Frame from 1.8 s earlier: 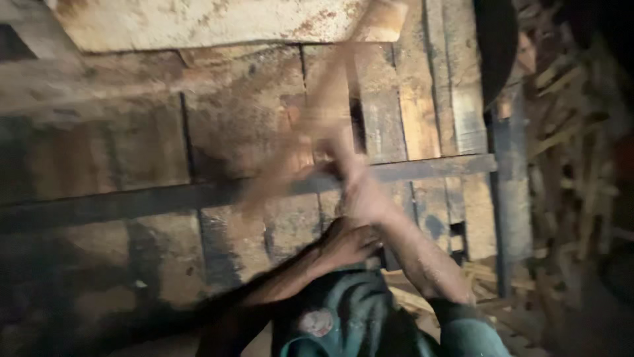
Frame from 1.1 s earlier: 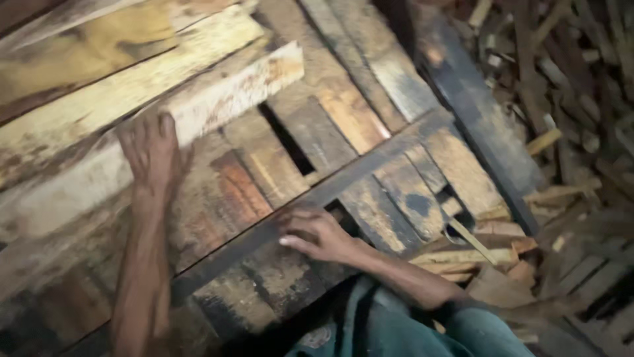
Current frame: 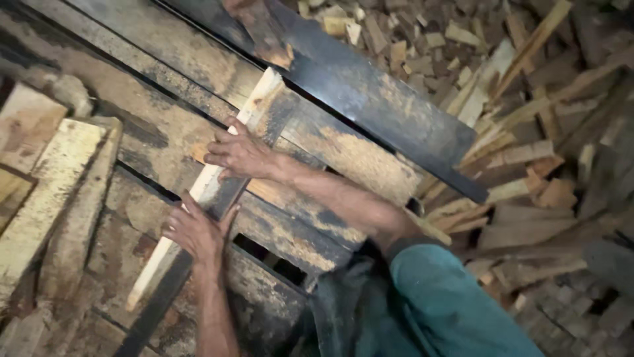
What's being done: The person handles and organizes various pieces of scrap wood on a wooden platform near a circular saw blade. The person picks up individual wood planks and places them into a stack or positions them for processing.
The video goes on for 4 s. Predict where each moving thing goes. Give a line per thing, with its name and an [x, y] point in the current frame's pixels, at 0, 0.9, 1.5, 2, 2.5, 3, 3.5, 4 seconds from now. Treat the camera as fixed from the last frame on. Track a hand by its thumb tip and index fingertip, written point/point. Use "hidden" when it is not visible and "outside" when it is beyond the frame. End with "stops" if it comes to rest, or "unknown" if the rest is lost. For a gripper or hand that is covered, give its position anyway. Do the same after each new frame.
pale speckled plank: [206, 186] [125, 308] [125, 341] [134, 315] [143, 310] [117, 304] [117, 277] outside
pale yellow plank: [45, 203] [45, 203] [45, 203] [45, 203] [45, 203] [45, 203] [45, 203] [45, 303]
sliding wooden saw table: [173, 278] [198, 311] [198, 311] [198, 311] [198, 311] [204, 308] [175, 297] [229, 297]
left hand: [237, 206]/[183, 188] [203, 203]/[175, 203] [224, 261]/[179, 274] [235, 257]/[175, 258] [239, 255]/[177, 260] [217, 265]/[184, 259] [193, 265]/[137, 250] [70, 285]/[41, 289]
right hand: [224, 184]/[205, 159] [234, 200]/[243, 149] [197, 245]/[181, 225] [204, 241]/[190, 227] [208, 246]/[202, 224] [190, 245]/[172, 220] [161, 235]/[144, 210] [188, 127]/[174, 106]

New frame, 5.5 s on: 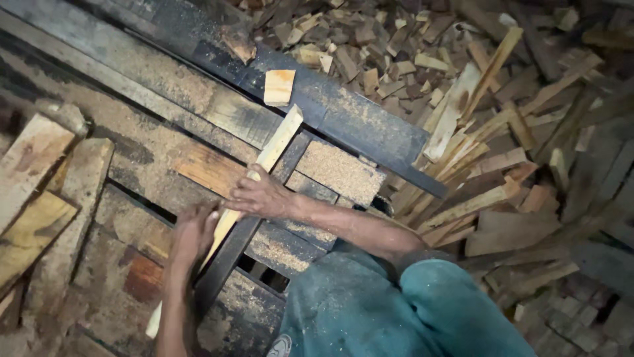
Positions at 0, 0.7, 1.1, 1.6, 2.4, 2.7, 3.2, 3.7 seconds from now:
pale yellow plank: [228, 218] [188, 166] [179, 213] [166, 176] [170, 231] [173, 232] [175, 235] [150, 215]
sliding wooden saw table: [203, 293] [134, 302] [193, 335] [199, 311] [199, 311] [199, 311] [199, 311] [174, 338]
left hand: [214, 216]/[214, 202] [213, 205]/[159, 192] [225, 225]/[182, 227] [181, 183]/[155, 187] [216, 256]/[160, 250] [217, 249]/[165, 247] [224, 254]/[176, 247] [211, 272]/[163, 270]
right hand: [238, 219]/[222, 202] [190, 181]/[174, 160] [200, 209]/[177, 194] [204, 153]/[217, 130] [190, 224]/[177, 213] [190, 228]/[178, 214] [196, 232]/[181, 217] [182, 233]/[166, 218]

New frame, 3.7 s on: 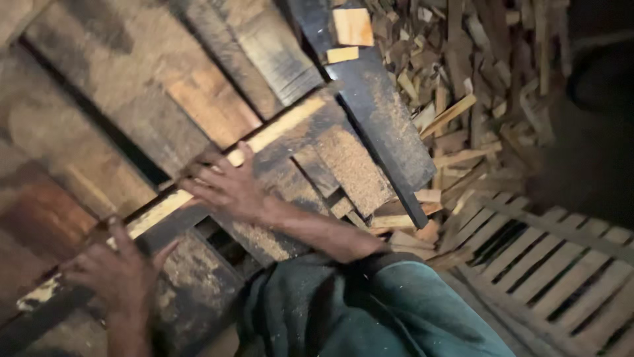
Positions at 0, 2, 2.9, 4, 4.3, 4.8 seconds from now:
pinkish cream plank: hidden outside [204, 176] [196, 110] [236, 131] [293, 54]
sliding wooden saw table: [69, 297] [94, 331] [94, 331] [39, 230] [104, 229] [95, 252]
left hand: [177, 248]/[112, 225] outside [198, 209]/[183, 191] [210, 185]/[169, 118] [219, 178]/[200, 174] [227, 209]/[189, 200]
right hand: [184, 205]/[176, 180] [437, 235]/[445, 233] [239, 186]/[240, 159] [233, 124]/[236, 97] [274, 175]/[283, 157] [239, 256]/[222, 191]

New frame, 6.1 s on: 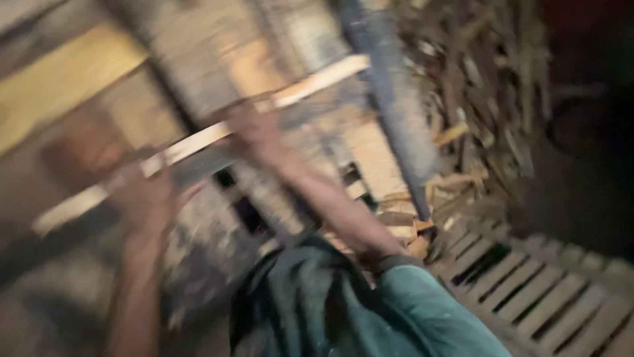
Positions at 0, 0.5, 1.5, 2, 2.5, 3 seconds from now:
pinkish cream plank: [203, 139] [230, 107] [254, 129] [235, 142] [234, 146] [198, 144]
sliding wooden saw table: [99, 223] [98, 178] [59, 220] [59, 220] [59, 220] [90, 218]
left hand: [202, 189]/[161, 152] [205, 164]/[168, 116] [214, 155]/[197, 114] [233, 181]/[189, 136] [229, 181]/[199, 137] [205, 188]/[164, 137]
right hand: [220, 144]/[218, 119] [234, 126]/[233, 89] [254, 145]/[266, 110] [240, 153]/[256, 127] [239, 154]/[255, 132] [214, 148]/[217, 117]

